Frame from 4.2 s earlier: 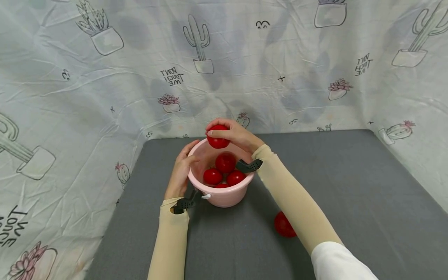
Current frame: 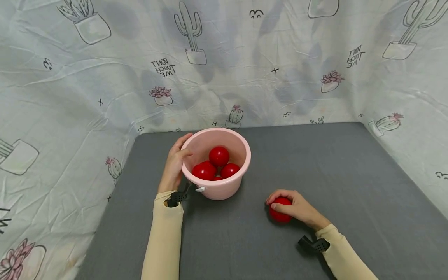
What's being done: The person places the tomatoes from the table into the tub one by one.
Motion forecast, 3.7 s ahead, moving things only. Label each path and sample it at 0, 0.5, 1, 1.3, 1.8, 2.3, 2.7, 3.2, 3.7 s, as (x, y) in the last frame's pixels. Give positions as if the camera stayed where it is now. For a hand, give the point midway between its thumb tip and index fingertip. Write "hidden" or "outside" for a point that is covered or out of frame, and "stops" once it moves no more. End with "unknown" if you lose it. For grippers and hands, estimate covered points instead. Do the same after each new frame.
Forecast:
red tomato: (281, 210) (285, 199) (291, 158) (288, 128) (254, 109) (231, 113) (225, 122) (224, 127) (226, 173)
right hand: (269, 206) (276, 190) (283, 148) (280, 114) (246, 93) (221, 99) (214, 111) (210, 117) unknown

